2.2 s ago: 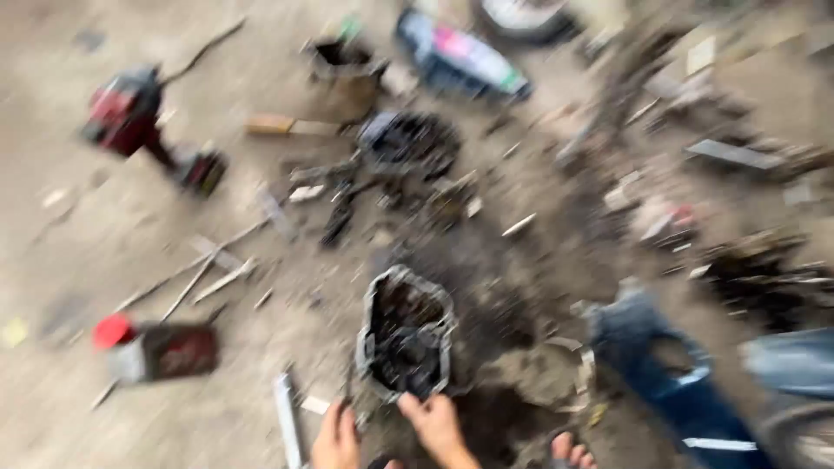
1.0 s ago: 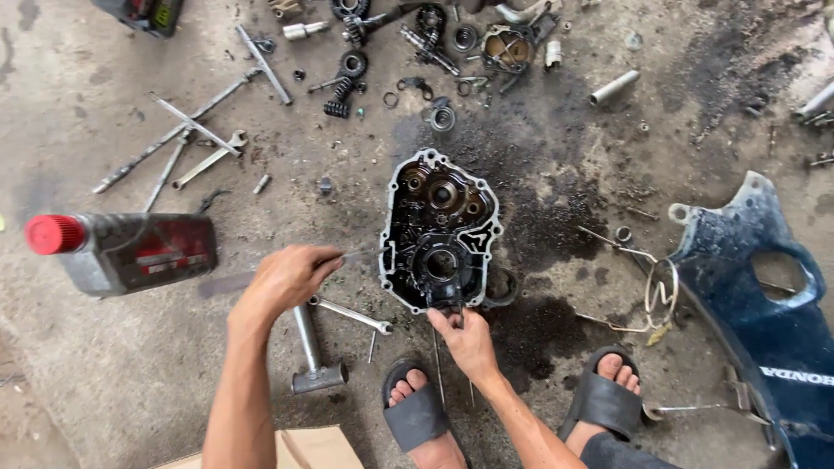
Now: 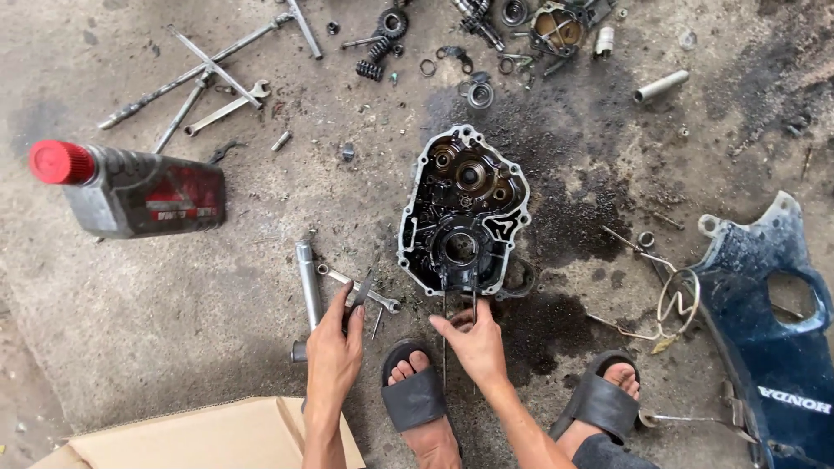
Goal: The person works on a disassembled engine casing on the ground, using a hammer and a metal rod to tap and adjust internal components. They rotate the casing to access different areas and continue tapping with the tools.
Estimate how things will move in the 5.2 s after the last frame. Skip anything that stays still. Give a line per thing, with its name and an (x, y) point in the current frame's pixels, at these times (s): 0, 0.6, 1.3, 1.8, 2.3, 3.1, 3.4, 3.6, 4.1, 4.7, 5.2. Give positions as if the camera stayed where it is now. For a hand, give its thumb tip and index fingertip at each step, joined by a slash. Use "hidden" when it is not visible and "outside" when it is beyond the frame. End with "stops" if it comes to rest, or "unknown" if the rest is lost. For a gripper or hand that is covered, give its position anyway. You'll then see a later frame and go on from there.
grey engine crankcase half with long studs: (463, 215) (479, 209) (492, 214) (476, 221) (475, 227) (475, 233) (473, 234) (476, 233) (479, 232) (469, 234) (466, 232)
long metal scraper with rod handle: (347, 320) (346, 321) (330, 309) (337, 304) (371, 258) (360, 248) (360, 243) (365, 239) (367, 228) (328, 263) (342, 295)
left hand: (361, 309)/(350, 283) (353, 316)/(343, 286) (339, 309)/(328, 282) (341, 305)/(331, 278) (406, 249)/(406, 211) (404, 220)/(413, 192) (405, 225)/(414, 196) (402, 223)/(417, 197) (406, 204)/(412, 177) (374, 239)/(400, 210) (380, 281)/(395, 250)
right hand: (433, 319)/(456, 314) (469, 323)/(489, 320) (543, 328)/(502, 315) (526, 319)/(483, 305) (480, 323)/(481, 326) (471, 321)/(490, 323) (472, 323)/(493, 325) (474, 324)/(494, 325) (481, 324)/(501, 320) (468, 325)/(467, 310) (481, 324)/(468, 309)

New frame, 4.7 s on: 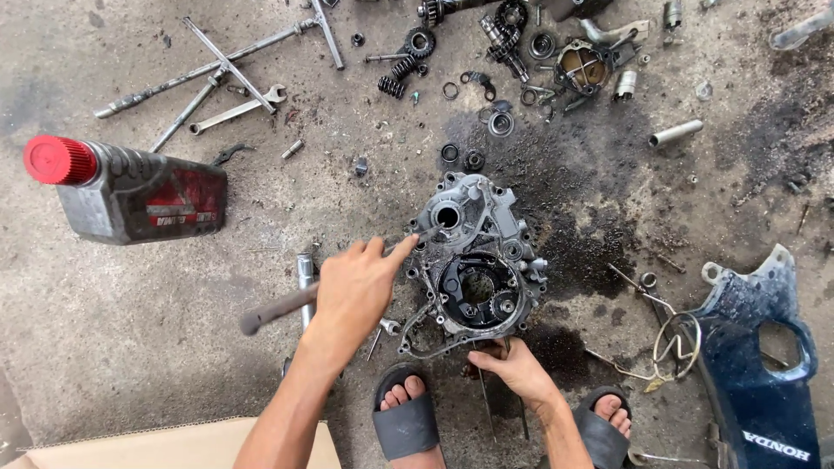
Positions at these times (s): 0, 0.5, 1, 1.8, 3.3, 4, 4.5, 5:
grey engine crankcase half with long studs: (474, 261) (473, 259) (475, 261) (474, 249) (477, 236) (477, 235) (464, 253) (490, 237)
long metal scraper with rod handle: (332, 285) (345, 320) (348, 287) (305, 307) (313, 325) (312, 328) (304, 327) (363, 347)
left hand: (383, 263)/(411, 234) (387, 308)/(404, 276) (386, 267)/(414, 236) (351, 280)/(382, 253) (351, 305)/(362, 268) (358, 297)/(366, 265) (345, 303)/(357, 314) (385, 327)/(396, 302)
right hand: (468, 355)/(467, 338) (483, 356)/(469, 338) (465, 351)/(477, 359) (496, 350)/(492, 354) (530, 319)/(534, 324) (533, 311)/(556, 327) (529, 319)/(544, 331) (549, 313)/(567, 324)

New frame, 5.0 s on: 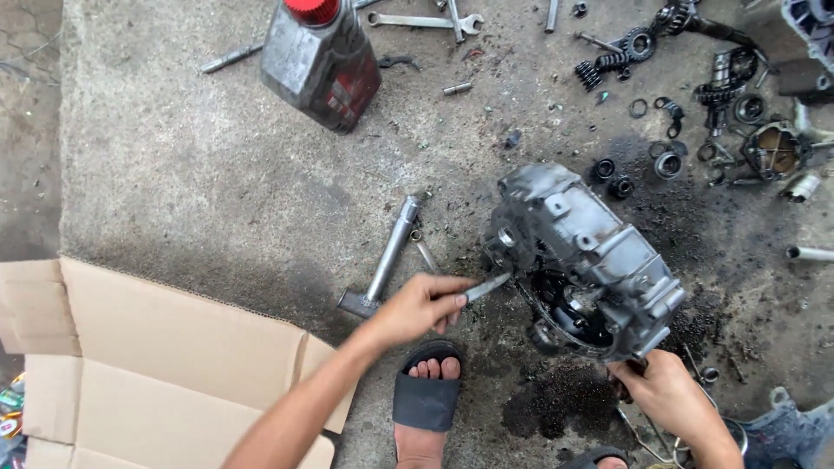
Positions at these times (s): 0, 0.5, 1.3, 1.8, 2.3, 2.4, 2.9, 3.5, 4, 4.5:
grey engine crankcase half with long studs: (584, 263) (598, 261) (593, 260) (585, 258) (582, 260) (593, 263) (611, 290) (614, 297) (608, 304) (579, 315)
long metal scraper with rod handle: (430, 310) (450, 319) (452, 309) (413, 316) (414, 310) (414, 279) (431, 274) (446, 234) (433, 258) (420, 337)
left hand: (463, 303)/(478, 284) (479, 290)/(506, 263) (483, 278)/(492, 241) (450, 312)/(489, 285) (456, 301)/(491, 272) (447, 284)/(493, 249) (494, 280)/(509, 257) (501, 269)/(499, 266) (483, 284)/(514, 268) (476, 314)/(487, 290)
right hand: (611, 362)/(625, 380) (593, 360)/(585, 355) (589, 358)/(584, 352) (586, 360)/(585, 368) (588, 359)/(601, 385) (602, 364)/(608, 382) (634, 388)/(657, 411) (644, 390)/(638, 381) (643, 404)/(642, 408) (613, 420)/(613, 421)

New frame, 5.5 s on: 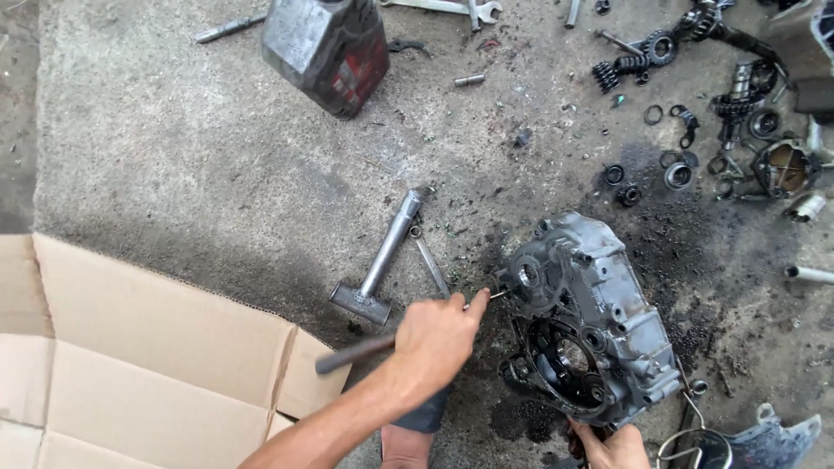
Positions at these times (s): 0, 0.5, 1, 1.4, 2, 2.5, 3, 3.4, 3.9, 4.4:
long metal scraper with rod handle: (410, 332) (411, 305) (406, 301) (409, 274) (382, 314) (416, 297) (419, 329) (425, 326) (430, 346) (444, 302)
left hand: (454, 322)/(479, 289) (456, 310)/(456, 321) (453, 307)/(454, 320) (454, 297)/(449, 304) (441, 288)/(457, 272) (479, 290)/(511, 264) (481, 317)/(509, 280) (480, 314)/(515, 287) (475, 331)/(508, 296) (464, 292)/(521, 285)
right hand: (574, 418)/(579, 413) (571, 419)/(575, 433) (568, 423)/(574, 435) (566, 423)/(576, 430) (567, 420)/(574, 420) (570, 417)/(573, 414) (568, 416)/(570, 414) (567, 415)/(568, 403) (569, 413)/(568, 405) (570, 411)/(568, 397)

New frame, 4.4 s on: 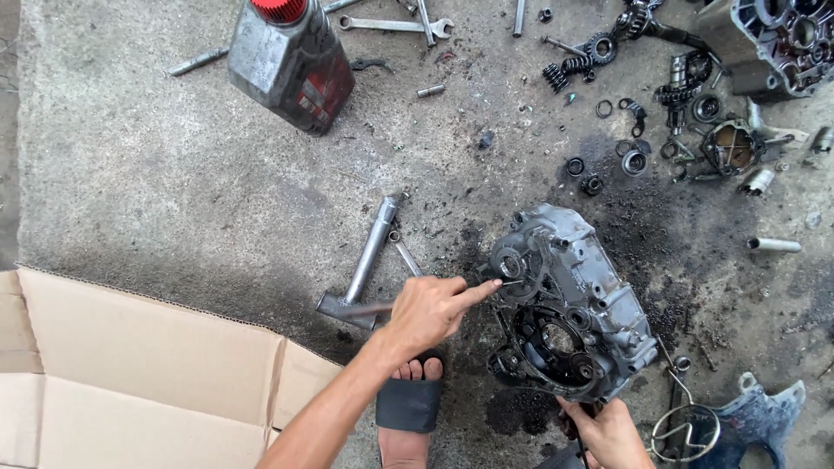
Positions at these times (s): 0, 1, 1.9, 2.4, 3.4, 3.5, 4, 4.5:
long metal scraper with rod handle: (427, 301) (416, 301) (469, 370) (463, 339) (419, 339) (417, 320) (450, 356) (445, 326)
left hand: (447, 289)/(499, 277) (483, 290)/(509, 272) (505, 321)/(520, 315) (492, 336)/(497, 297) (492, 313)/(514, 281) (491, 301)/(517, 282) (477, 301)/(484, 275) (488, 316)/(531, 282)
right hand: (562, 401)/(560, 388) (563, 400)/(561, 390) (555, 402)/(561, 402) (558, 398)/(565, 419) (555, 403)/(560, 425) (557, 401)/(558, 408) (565, 395)/(573, 390) (569, 392)/(568, 395)

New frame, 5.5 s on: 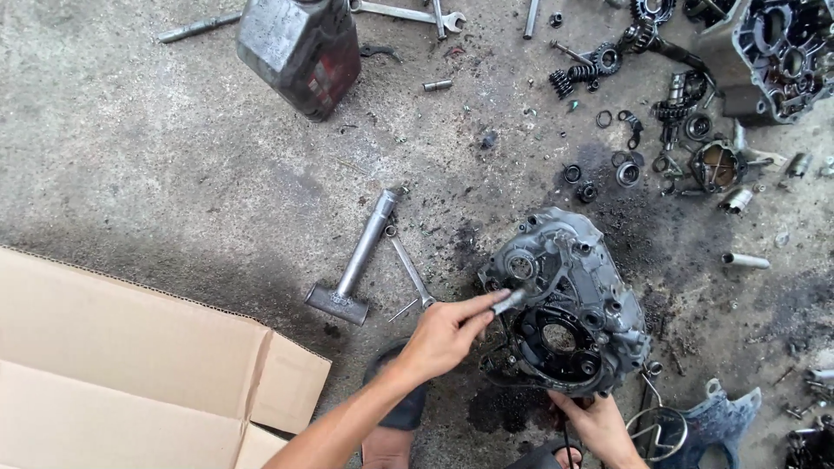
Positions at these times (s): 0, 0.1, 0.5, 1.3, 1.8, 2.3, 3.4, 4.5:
grey engine crankcase half with long studs: (564, 304) (568, 301) (569, 298) (539, 336) (539, 303) (545, 306) (544, 300) (541, 296)
long metal scraper with rod handle: (450, 332) (440, 314) (414, 266) (385, 319) (383, 303) (381, 271) (445, 369) (426, 350)
left hand: (487, 318)/(505, 293) (475, 298)/(513, 290) (452, 272)/(498, 278) (438, 294)/(448, 263) (398, 294)/(394, 251) (411, 299)/(419, 307) (484, 337)/(497, 328) (464, 315)/(475, 305)
right hand: (552, 391)/(555, 371) (556, 390)/(556, 370) (561, 386)/(557, 371) (572, 434)/(575, 419) (617, 327)/(632, 292) (617, 363)/(644, 332) (577, 347)/(590, 345) (568, 352)/(595, 332)

